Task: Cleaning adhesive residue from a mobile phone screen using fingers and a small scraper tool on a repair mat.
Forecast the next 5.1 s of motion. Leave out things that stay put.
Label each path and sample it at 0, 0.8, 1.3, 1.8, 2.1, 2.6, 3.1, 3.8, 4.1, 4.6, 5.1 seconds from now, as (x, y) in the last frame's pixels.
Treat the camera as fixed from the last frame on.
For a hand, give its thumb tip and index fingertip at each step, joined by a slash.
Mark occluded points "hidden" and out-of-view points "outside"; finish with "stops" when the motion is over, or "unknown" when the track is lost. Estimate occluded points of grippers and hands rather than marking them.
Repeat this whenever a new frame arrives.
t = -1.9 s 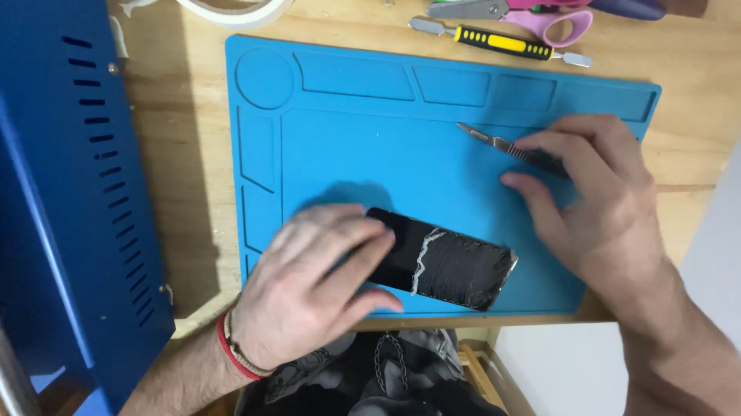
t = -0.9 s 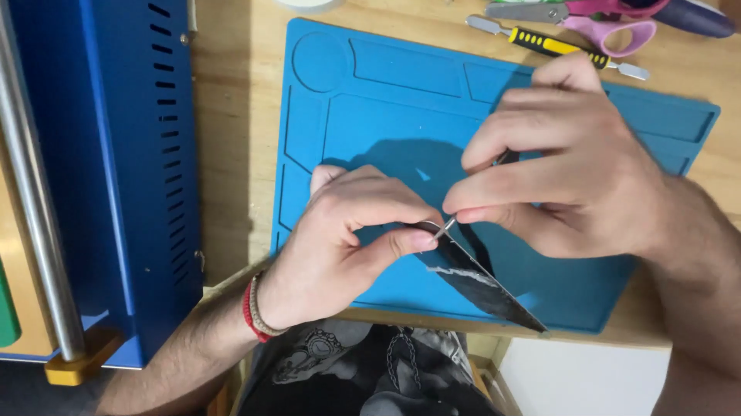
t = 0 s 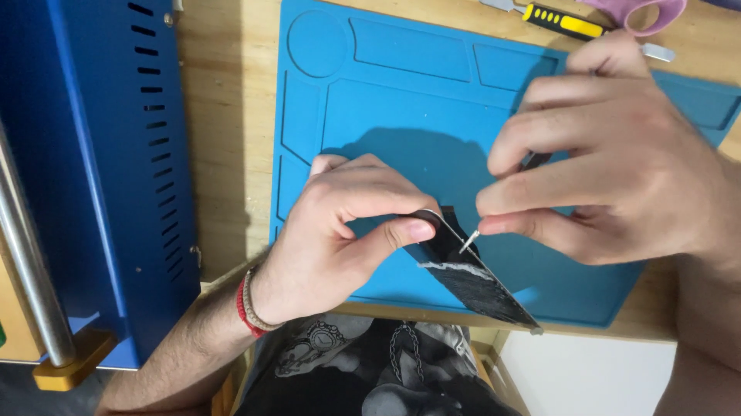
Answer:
black phone screen: (456, 263) (449, 257) (465, 252) (452, 260) (448, 262) (444, 268) (441, 268) (470, 250) (484, 241) (488, 222) (477, 245)
metal scalpel: (527, 168) (504, 241) (510, 200) (572, 159) (502, 210) (494, 196) (513, 199) (539, 193) (537, 185) (576, 183) (614, 181)
left hand: (435, 222)/(439, 236) (431, 218)/(434, 224) (425, 205)/(406, 225) (424, 210)/(422, 225) (428, 214)/(433, 228) (433, 221)/(424, 236) (435, 225)/(429, 234) (424, 204)/(385, 241) (353, 192)/(369, 166) (410, 248)/(415, 219) (426, 262)/(479, 195)
right hand: (475, 219)/(503, 218) (456, 241)/(496, 242) (460, 210)/(494, 220) (492, 152)/(460, 159) (442, 234)/(469, 231) (434, 209)/(458, 213) (455, 181)/(496, 210) (473, 231)/(487, 207) (477, 218)/(487, 197) (499, 169)/(496, 170) (608, 172)/(598, 171)

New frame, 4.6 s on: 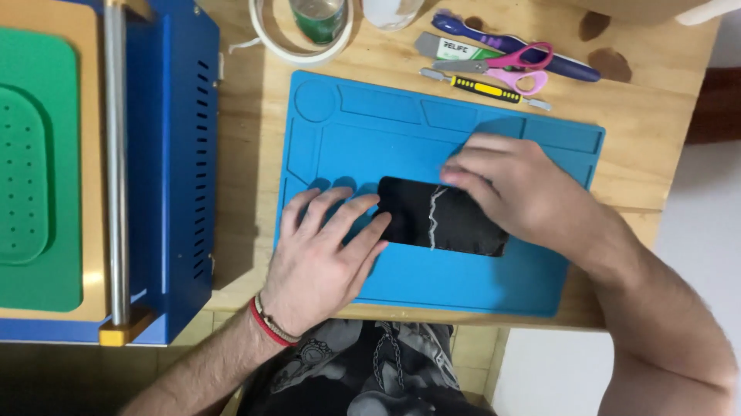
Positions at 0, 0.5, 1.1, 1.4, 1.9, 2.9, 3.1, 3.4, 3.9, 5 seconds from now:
black phone screen: (441, 217) (435, 234) (425, 241) (426, 238) (428, 237) (427, 236) (429, 238) (427, 239) stops
metal scalpel: (497, 185) (523, 185) stops
left hand: (385, 238)/(387, 217) (399, 255)/(431, 193) (401, 259)/(409, 215) stops
right hand: (445, 179)/(445, 183) (522, 180)/(515, 180) (420, 291)/(426, 217) (442, 297)/(452, 222) (428, 312)/(430, 216) (437, 312)/(466, 245) (447, 324)/(484, 271) (436, 329)/(461, 261) (459, 355)/(491, 288) (463, 354)/(488, 296)

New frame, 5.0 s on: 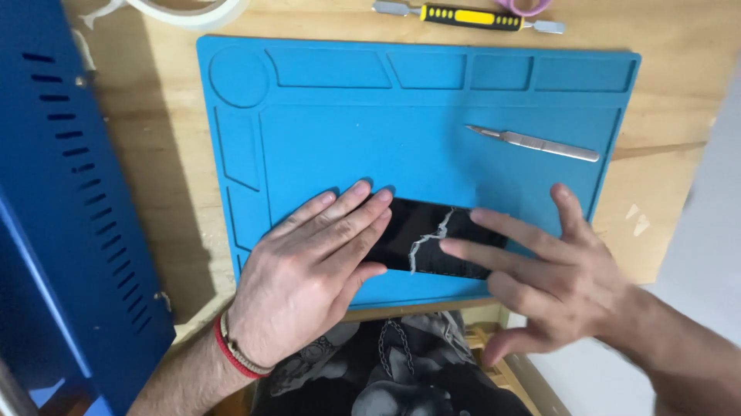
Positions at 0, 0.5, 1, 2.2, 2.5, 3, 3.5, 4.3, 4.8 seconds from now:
black phone screen: (415, 236) (418, 232) (417, 232) (430, 223) (428, 222) (401, 214) stops
left hand: (388, 260)/(392, 209) (388, 257)/(393, 209) (386, 257)/(391, 209) (361, 265)/(391, 225) (346, 224)/(378, 199) (368, 213)/(390, 155) (361, 212)/(388, 155) (350, 209)/(387, 156) (353, 209)/(388, 155)
right hand: (474, 366)/(499, 288) (459, 367)/(450, 269) (453, 371)/(441, 275) (431, 267)/(440, 245) (430, 287)/(437, 266) (416, 336)/(402, 245) (426, 362)/(412, 262) (424, 353)/(420, 258) (436, 374)/(433, 269)

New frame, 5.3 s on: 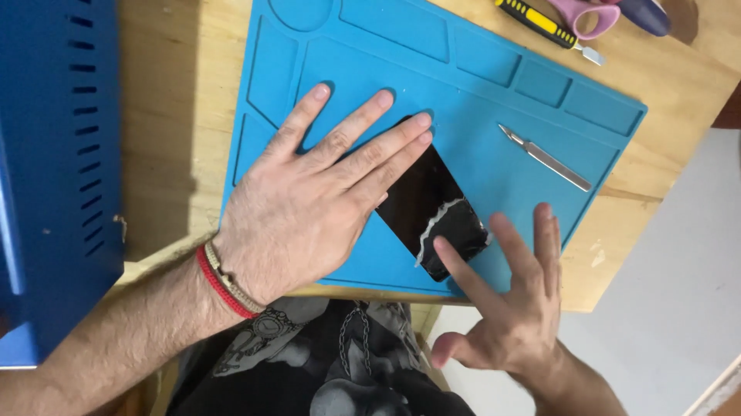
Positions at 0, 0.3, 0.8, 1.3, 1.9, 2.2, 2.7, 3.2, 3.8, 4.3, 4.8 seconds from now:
black phone screen: (423, 198) (425, 197) (424, 199) (424, 197) (427, 198) (428, 206) (426, 205) (393, 200) (404, 208) (416, 215) (415, 213)
small gray adhesive clump: hidden hidden hidden hidden hidden hidden hidden (481, 218) (506, 192) (464, 97) (480, 104)
left hand: (370, 186)/(429, 134) (372, 188)/(431, 133) (374, 186)/(433, 133) (383, 188)/(434, 132) (387, 190)/(436, 134) (389, 192)/(441, 139) (385, 194)/(436, 138) (363, 206)/(382, 143) (413, 250)/(405, 181) (438, 359)/(387, 344) (413, 234)/(421, 181)
right hand: (428, 360)/(439, 244) (431, 357)/(441, 234) (427, 360)/(492, 270) (460, 371)/(527, 250) (456, 350)/(482, 217) (477, 368)/(502, 233) (502, 341)/(496, 240) (501, 251)/(527, 204) (513, 186)/(524, 181) (453, 104)/(474, 112) (489, 193)/(487, 166)

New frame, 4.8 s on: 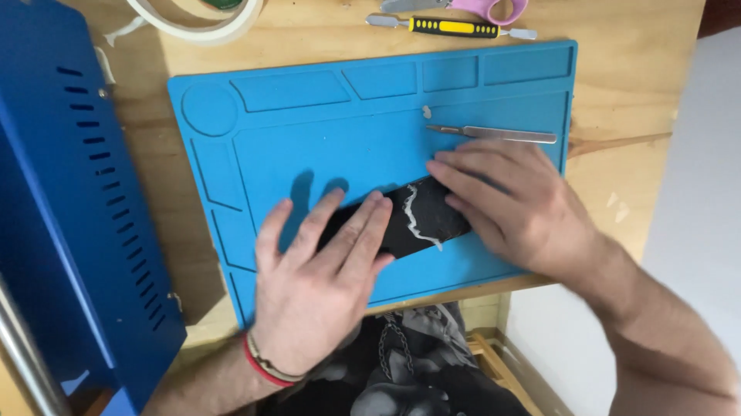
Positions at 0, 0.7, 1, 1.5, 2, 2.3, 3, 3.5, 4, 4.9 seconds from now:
black phone screen: (391, 225) (368, 217) (374, 216) (370, 217) (372, 214) (373, 218) (379, 219) (377, 222) (376, 218) (379, 224)
left hand: (393, 244)/(383, 199) (383, 253)/(381, 194) (376, 254)/(389, 184) (374, 250)/(386, 183) (373, 249)/(386, 183) (379, 254)/(386, 182) (378, 258)/(392, 186) stops
right hand: (451, 190)/(438, 168) (429, 284)/(436, 205) (410, 315)/(391, 224) (419, 334)/(391, 237) (418, 336)/(396, 238) (409, 337)/(386, 240) (430, 349)/(395, 254) (444, 345)/(424, 262) (436, 349)/(408, 259) (450, 348)/(414, 257)

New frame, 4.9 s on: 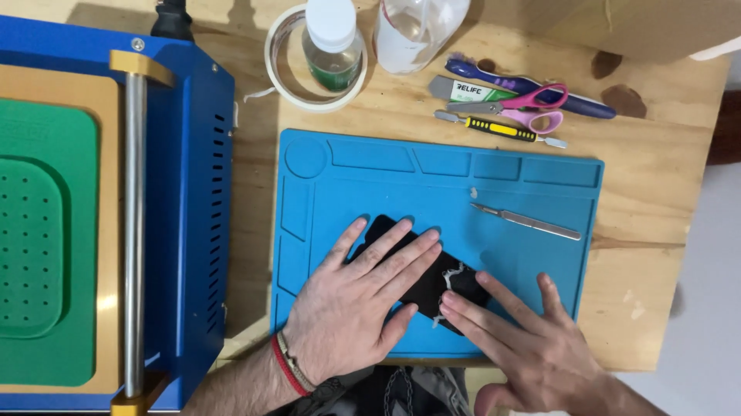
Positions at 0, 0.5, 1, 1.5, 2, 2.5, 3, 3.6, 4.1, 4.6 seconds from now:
black phone screen: (423, 273) (419, 265) (421, 267) (421, 266) (421, 265) (422, 265) (422, 265) (423, 265) (441, 260) (404, 264)
left hand: (419, 306)/(440, 244) (418, 302)/(439, 242) (419, 300)/(438, 242) (418, 301)/(436, 241) (418, 301)/(436, 241) (419, 301)/(438, 242) (420, 298)/(438, 241) (427, 299)/(440, 239) (445, 317)/(433, 273) (377, 285)/(397, 269)
right hand: (470, 404)/(446, 309) outside/(448, 316) outside/(466, 328) (455, 415)/(438, 300) outside/(446, 305) outside/(445, 310) (452, 409)/(446, 311) (455, 344)/(474, 322) (487, 266)/(491, 265) (456, 289)/(453, 259)

